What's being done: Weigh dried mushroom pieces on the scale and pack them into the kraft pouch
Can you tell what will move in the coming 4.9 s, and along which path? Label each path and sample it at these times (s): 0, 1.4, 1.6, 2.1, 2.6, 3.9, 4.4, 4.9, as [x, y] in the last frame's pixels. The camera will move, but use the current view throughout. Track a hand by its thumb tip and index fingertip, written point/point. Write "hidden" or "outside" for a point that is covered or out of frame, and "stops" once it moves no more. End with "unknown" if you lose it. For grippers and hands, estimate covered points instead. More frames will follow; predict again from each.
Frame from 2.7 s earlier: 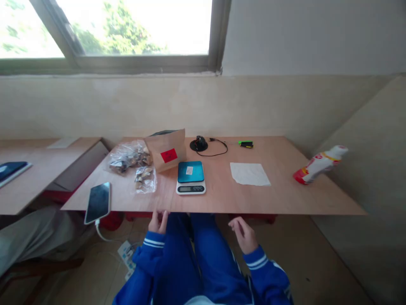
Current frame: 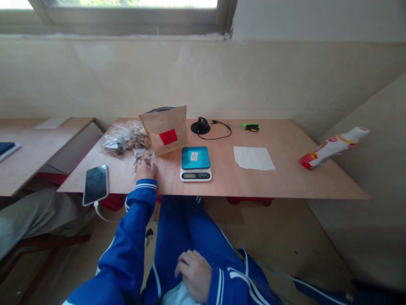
small clear zip bag: [144, 158] [172, 163] [174, 158] [169, 150] [170, 152] [184, 144] [181, 144] [193, 139]
handful of dried mushroom pieces: [144, 157] [169, 167] [172, 160] [168, 154] [169, 157] [186, 156] [185, 156] [197, 149]
left hand: [153, 163]/[151, 164] [187, 172]/[189, 171] [187, 173]/[188, 175] [181, 159]/[183, 159] [181, 159]/[183, 168] [174, 156]/[182, 148] [174, 147]/[183, 150] [191, 135]/[192, 139]
right hand: [184, 271]/[176, 276] [183, 165]/[177, 161] [187, 163]/[181, 162] [184, 159]/[176, 154] [182, 164]/[176, 155] [199, 138]/[201, 137] [192, 142]/[191, 141] [201, 145]/[197, 141]

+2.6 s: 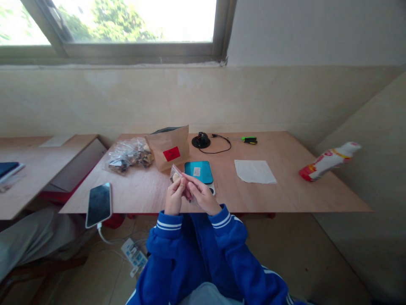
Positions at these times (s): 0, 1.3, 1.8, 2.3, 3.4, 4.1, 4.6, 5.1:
small clear zip bag: [178, 177] [190, 167] [188, 167] [199, 161] [184, 154] [159, 176] stops
handful of dried mushroom pieces: [176, 178] [190, 175] [189, 173] [200, 166] [200, 166] [208, 149] [168, 121] [168, 125]
left hand: [187, 179]/[189, 187] [179, 174]/[185, 165] [178, 164]/[186, 166] [194, 154]/[195, 157] [172, 155]/[176, 154] [140, 184]/[136, 178] [171, 142]/[173, 134] [168, 142]/[172, 141]
right hand: [187, 184]/[181, 174] [202, 156]/[204, 154] [196, 160]/[195, 159] [204, 161]/[199, 157] [204, 159]/[201, 159] [211, 141]/[207, 142] [159, 112]/[162, 118] [160, 127]/[161, 125]

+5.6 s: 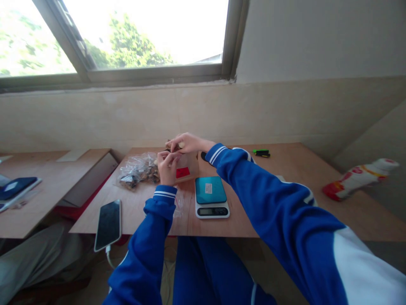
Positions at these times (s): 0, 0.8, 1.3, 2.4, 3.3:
kraft paper pouch with red label: [185, 165] [184, 167] [186, 169] [203, 170] [207, 166]
handful of dried mushroom pieces: [174, 146] [183, 147] hidden hidden hidden
left hand: [178, 157]/[180, 155] [177, 158]/[177, 159] [181, 162]/[181, 161] [175, 173]/[176, 170] [208, 171]/[207, 167]
right hand: [175, 155]/[172, 153] [177, 154]/[173, 151] [178, 157]/[180, 162] [210, 180]/[200, 175] [217, 163]/[211, 158]

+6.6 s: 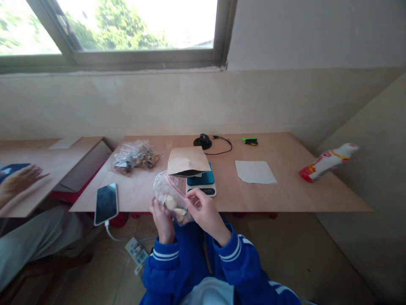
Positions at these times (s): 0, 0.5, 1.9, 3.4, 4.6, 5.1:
small clear zip bag: [173, 202] [180, 194] [186, 164] [192, 152] [176, 152] [151, 161]
handful of dried mushroom pieces: [171, 204] hidden [190, 167] [192, 159] [191, 159] [196, 149]
small bunch of dried mushroom pieces: hidden hidden hidden hidden [171, 164] [151, 172]
left hand: [156, 199]/[157, 197] [181, 187]/[183, 192] [183, 193]/[182, 208] unknown
right hand: [186, 199]/[187, 201] [183, 193]/[182, 191] [198, 148]/[195, 150] [199, 149]/[187, 151] [188, 153]/[193, 161] [202, 145]/[201, 147]

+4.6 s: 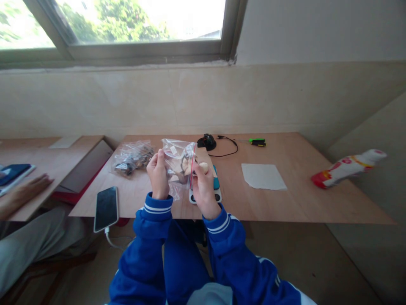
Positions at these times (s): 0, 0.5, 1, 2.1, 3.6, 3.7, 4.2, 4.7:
kraft paper pouch with red label: [204, 158] [204, 158] [204, 158] [187, 164] [180, 156] [178, 156] [188, 152] [188, 152]
small clear zip bag: [179, 162] [152, 167] [148, 180] [145, 178] [150, 171] [150, 171] [167, 167] [179, 161]
handful of dried mushroom pieces: [195, 167] [201, 155] [217, 173] [204, 155] hidden hidden hidden hidden
small bunch of dried mushroom pieces: [174, 173] [152, 178] [151, 185] hidden hidden hidden [166, 176] [172, 177]
left hand: [162, 150]/[168, 160] [144, 168]/[149, 167] [145, 172]/[144, 171] [187, 157]/[187, 160] [157, 171]/[151, 172] [156, 174]/[153, 175] [164, 166]/[161, 168] [165, 177]/[168, 173]
right hand: [192, 162]/[197, 169] [207, 152]/[207, 154] [224, 170]/[224, 172] [194, 156]/[203, 152] [180, 145]/[178, 144] [181, 147]/[178, 141] [172, 169]/[175, 163] [189, 161]/[192, 159]

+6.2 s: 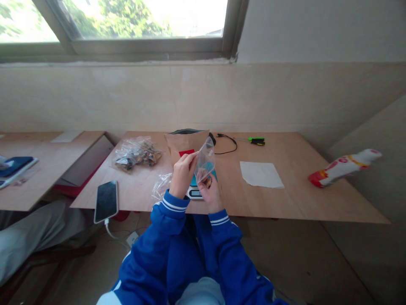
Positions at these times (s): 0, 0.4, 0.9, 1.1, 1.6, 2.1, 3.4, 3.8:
kraft paper pouch with red label: [186, 146] [186, 146] [190, 146] [191, 148] [186, 156] [181, 154] [187, 146] [187, 146]
small clear zip bag: [205, 161] [137, 155] [141, 164] stops
small bunch of dried mushroom pieces: [207, 180] [216, 179] [213, 164] [206, 136] [191, 149] hidden hidden hidden
left hand: [197, 158]/[201, 155] [128, 173]/[128, 167] [181, 148]/[179, 133] [188, 146]/[189, 137] [187, 168]/[191, 166] [185, 165]/[189, 163] unknown
right hand: [207, 172]/[206, 170] [216, 172]/[219, 175] [215, 154]/[216, 158] [205, 125]/[203, 132] [179, 152]/[180, 154] [183, 156]/[179, 158] [223, 181]/[214, 188] [224, 182]/[216, 189]

